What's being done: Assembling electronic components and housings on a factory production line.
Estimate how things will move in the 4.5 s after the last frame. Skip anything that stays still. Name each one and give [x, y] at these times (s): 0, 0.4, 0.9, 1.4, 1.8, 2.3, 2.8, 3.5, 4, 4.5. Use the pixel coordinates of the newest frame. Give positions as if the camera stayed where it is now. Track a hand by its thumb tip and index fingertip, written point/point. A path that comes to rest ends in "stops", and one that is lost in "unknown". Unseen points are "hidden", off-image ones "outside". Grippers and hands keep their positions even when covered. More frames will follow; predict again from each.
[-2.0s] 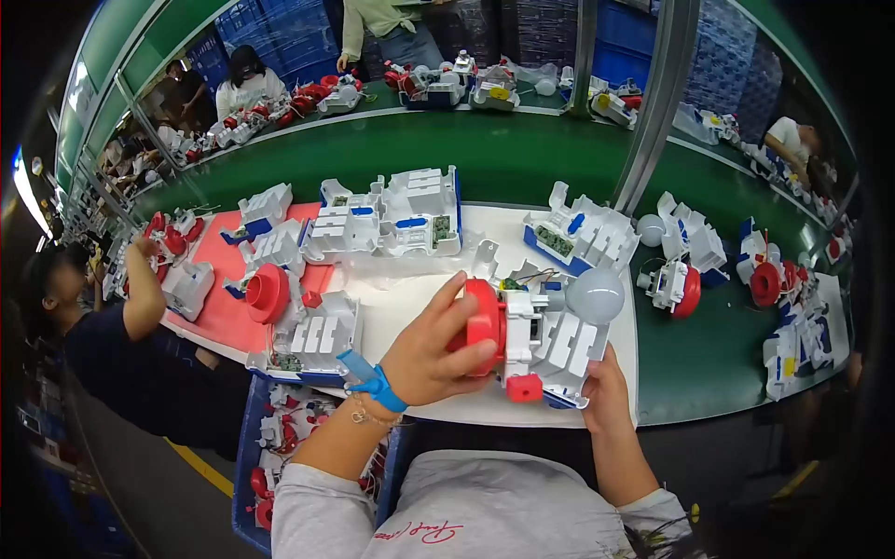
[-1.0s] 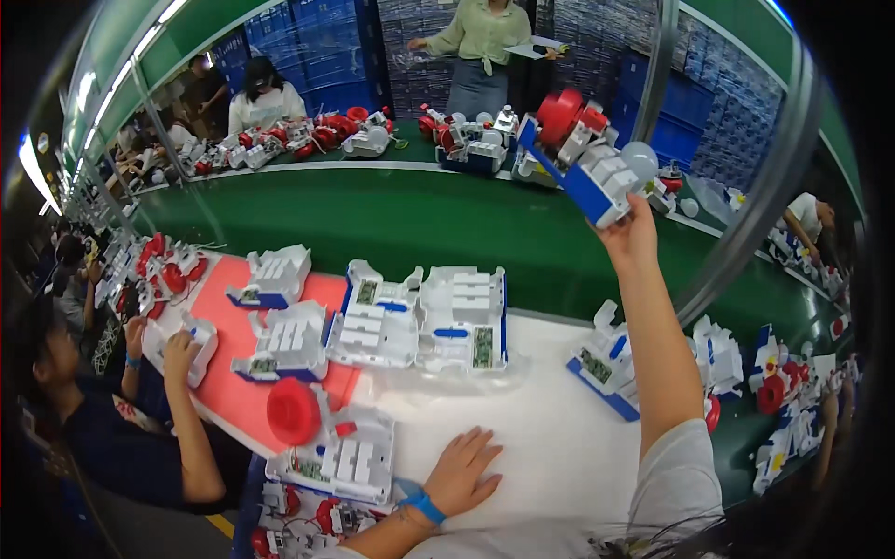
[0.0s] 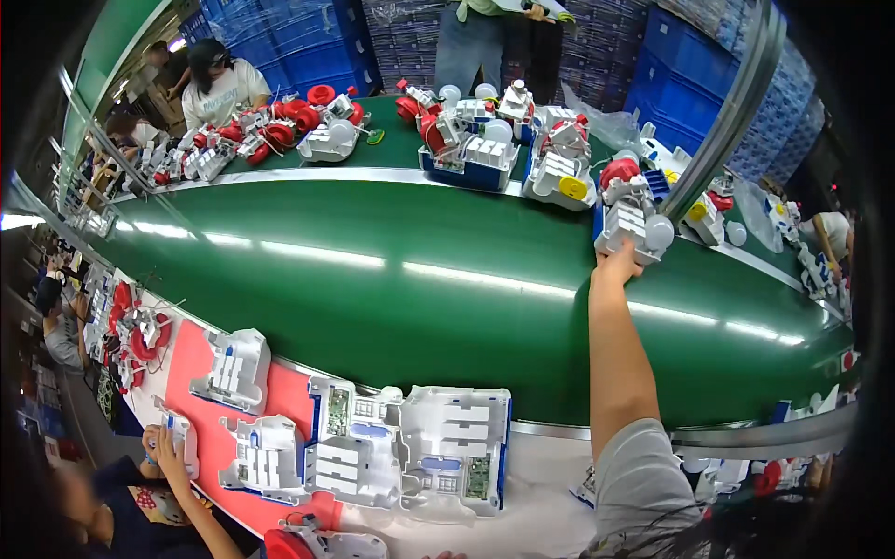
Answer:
white and blue housing assembly with red disc and bulb: [625, 217] [611, 194] [612, 182] [628, 183] [633, 191] stops
white and blue housing assembly with red disc: [319, 548] [319, 548] [319, 548] [319, 548] [319, 548] [335, 555] outside outside stops
left hand: outside/[469, 550] outside outside outside/[473, 553] outside/[474, 550] outside outside outside outside outside
right hand: [625, 236]/[639, 256] [617, 207]/[625, 228] [621, 199]/[619, 207] [655, 208]/[652, 196] unknown

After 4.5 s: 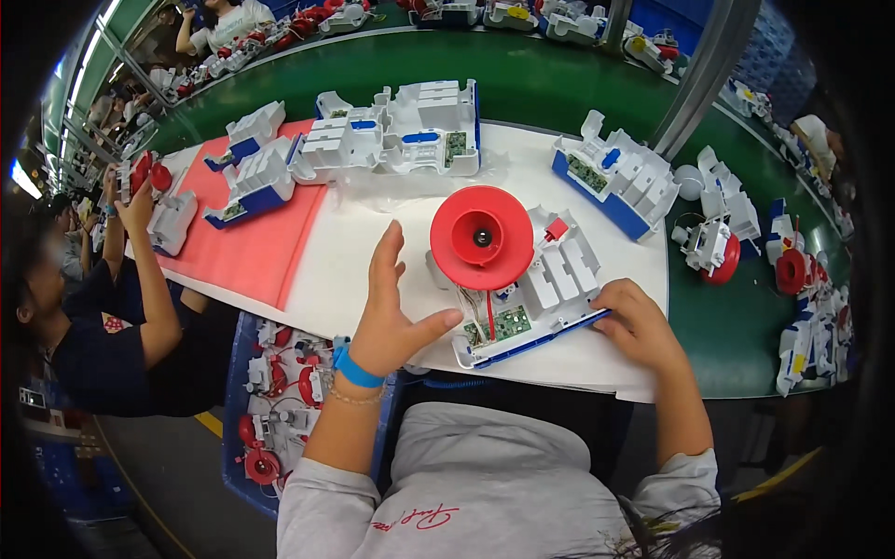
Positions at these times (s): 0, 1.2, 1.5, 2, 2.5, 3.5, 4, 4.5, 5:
white and blue housing assembly with red disc: [520, 286] [519, 279] [519, 279] [519, 279] [519, 279] [493, 282] stops
yellow round circuit board with white wire: hidden [688, 492] [689, 494] [699, 456] [671, 307] hidden hidden hidden hidden
left hand: [459, 318]/[392, 226] [503, 482]/[542, 442] [525, 480]/[540, 438] [511, 472]/[527, 443] [449, 408]/[449, 380] [495, 368]/[485, 341] [496, 371]/[487, 341] [494, 369]/[484, 341] [486, 364]/[477, 335]
right hand: [601, 326]/[595, 307] outside [666, 473]/[675, 467] [740, 447]/[741, 441] [725, 334]/[717, 308] [530, 312]/[528, 306] [540, 311]/[533, 306] [530, 315]/[525, 307] [581, 276]/[551, 267]

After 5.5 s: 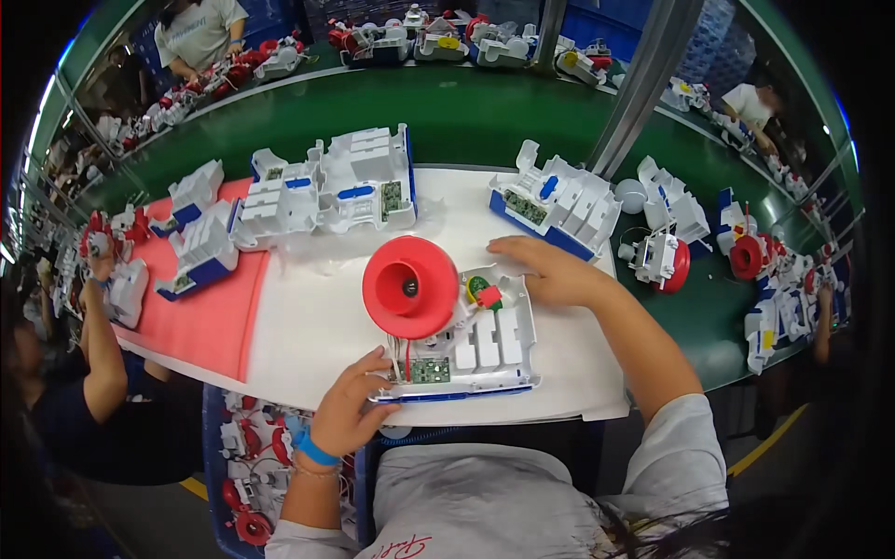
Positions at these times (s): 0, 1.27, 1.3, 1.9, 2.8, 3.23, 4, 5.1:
white and blue housing assembly with red disc: [454, 333] [452, 332] [452, 332] [452, 332] [454, 323] [507, 332] [746, 326] [732, 295]
white bulb with green board and wire: hidden [372, 366] [384, 360] [418, 373] [421, 364] [451, 367] [724, 318] [717, 293]
left hand: [395, 406]/[387, 385] [376, 396]/[352, 343] [401, 372]/[372, 320] [425, 402]/[388, 341] [419, 405]/[371, 357] [429, 423]/[389, 355] [627, 366]/[635, 307] [568, 506]/[604, 551]
right hand: [532, 277]/[498, 248] [567, 430]/[557, 430] [566, 430]/[556, 430] [581, 338]/[573, 330] [524, 348]/[532, 305] [556, 382]/[553, 338] [734, 377]/[732, 364] [714, 273]/[718, 257]

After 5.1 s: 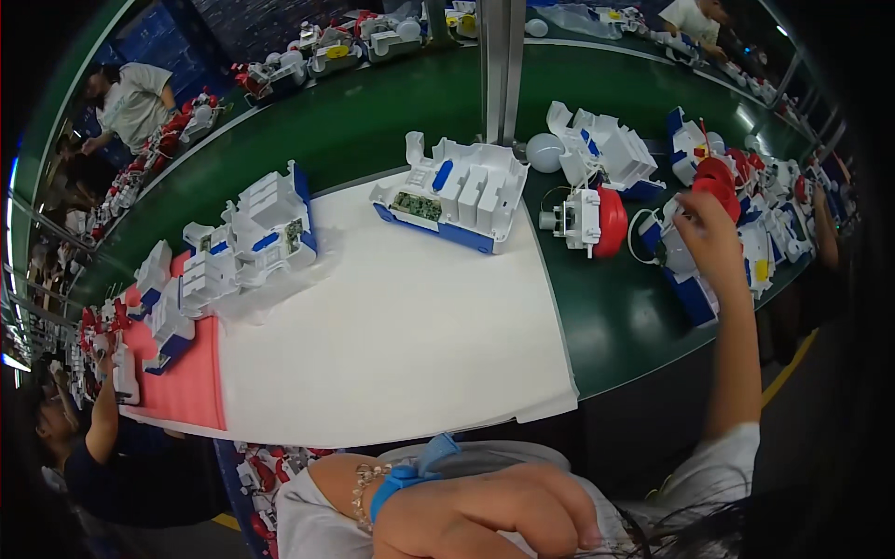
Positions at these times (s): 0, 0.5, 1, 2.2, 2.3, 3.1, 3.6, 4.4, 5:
white and blue housing with circuit board: [607, 151] [627, 149] [656, 113] [311, 357] [308, 357] [327, 293] [378, 327] stops
red disc with white motor gearbox: [593, 222] [615, 230] [650, 235] [400, 389] [397, 389] [351, 398] [360, 397] [366, 402] [304, 354]
white bulb with green board and wire: [545, 152] [545, 152] [587, 110] hidden hidden [210, 398] stops
left hand: [406, 552]/outside outside outside/[445, 555] [254, 398]/[265, 350] [254, 398]/[253, 349] [250, 393]/[253, 361] [266, 366]/[287, 349] [282, 363]/[310, 341] [348, 394]/[245, 375]
right hand: [684, 223]/[687, 202] [668, 202]/[670, 182] [707, 190]/[710, 166] [353, 297]/[352, 300] [353, 298]/[351, 301] [392, 307]/[381, 305] [422, 358]/[408, 339] [398, 430]/[345, 411] [308, 395]/[323, 317]

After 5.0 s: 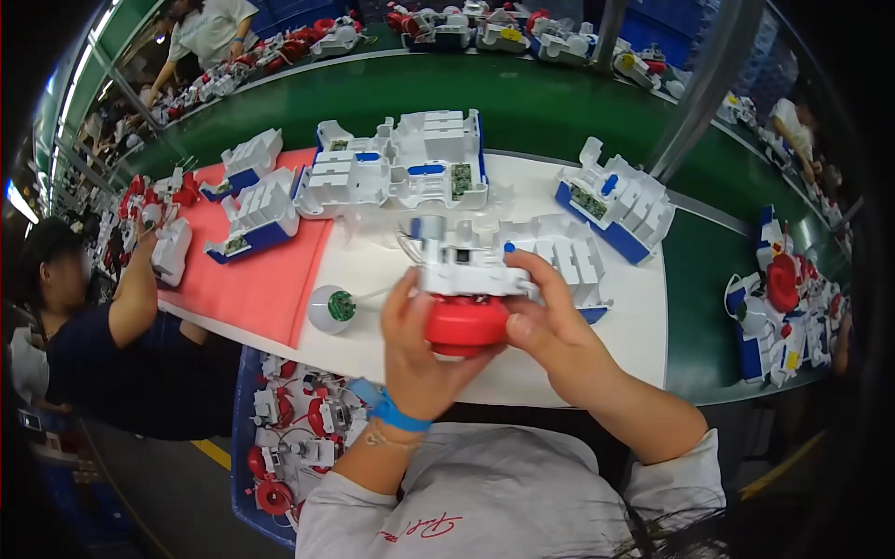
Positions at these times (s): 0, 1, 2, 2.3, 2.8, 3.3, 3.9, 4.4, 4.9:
red disc with white motor gearbox: [468, 291] [414, 297] [412, 267] [422, 265] [426, 273] [438, 277] [451, 280] stops
left hand: [497, 344]/[428, 290] [450, 329]/[365, 279] [438, 273]/[379, 248] [468, 284]/[377, 254] [478, 297]/[386, 261] [470, 304]/[385, 267] [476, 312]/[388, 271] unknown
right hand: [508, 327]/[513, 259] [499, 285]/[493, 281] [497, 294]/[499, 291] [502, 289]/[506, 288] [508, 307]/[509, 307] [504, 304]/[507, 297] [514, 302]/[512, 301] stops

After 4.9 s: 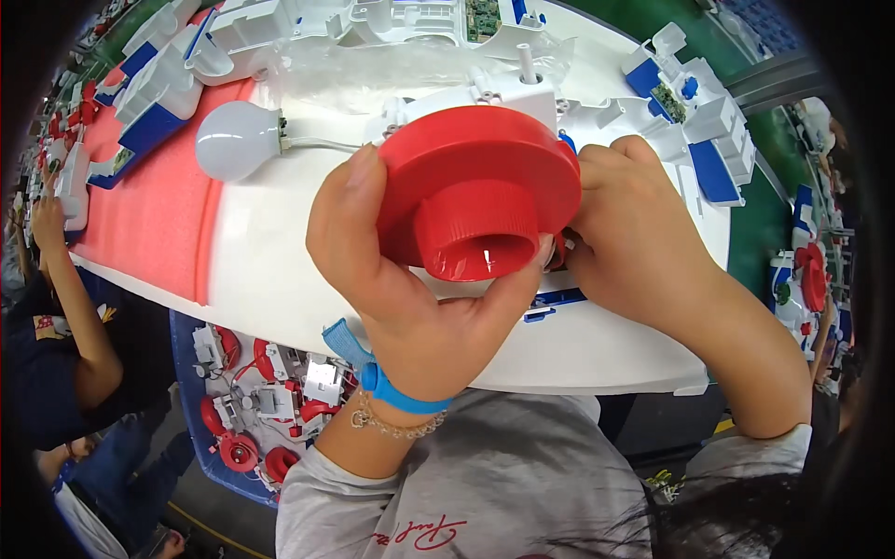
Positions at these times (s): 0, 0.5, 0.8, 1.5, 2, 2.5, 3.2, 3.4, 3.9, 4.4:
red disc with white motor gearbox: [475, 179] [471, 171] [474, 170] [472, 171] [490, 183] [477, 182] [500, 203] [499, 191] [489, 181] [482, 185]
left hand: [511, 239]/[343, 155] [510, 238]/[359, 151] [506, 235]/[362, 152] [517, 234]/[366, 152] [527, 246]/[372, 158] [524, 248]/[334, 142] [534, 265]/[365, 159] [535, 253]/[376, 140] [529, 244]/[365, 131] [525, 247]/[347, 134]
right hand: [575, 231]/[564, 230] [571, 223]/[563, 224] [567, 232]/[559, 236] [583, 232]/[590, 224] [597, 202]/[594, 191] [579, 228]/[575, 223] [582, 229]/[571, 223] [594, 230]/[578, 225] [585, 216]/[573, 213] [583, 221]/[570, 221]

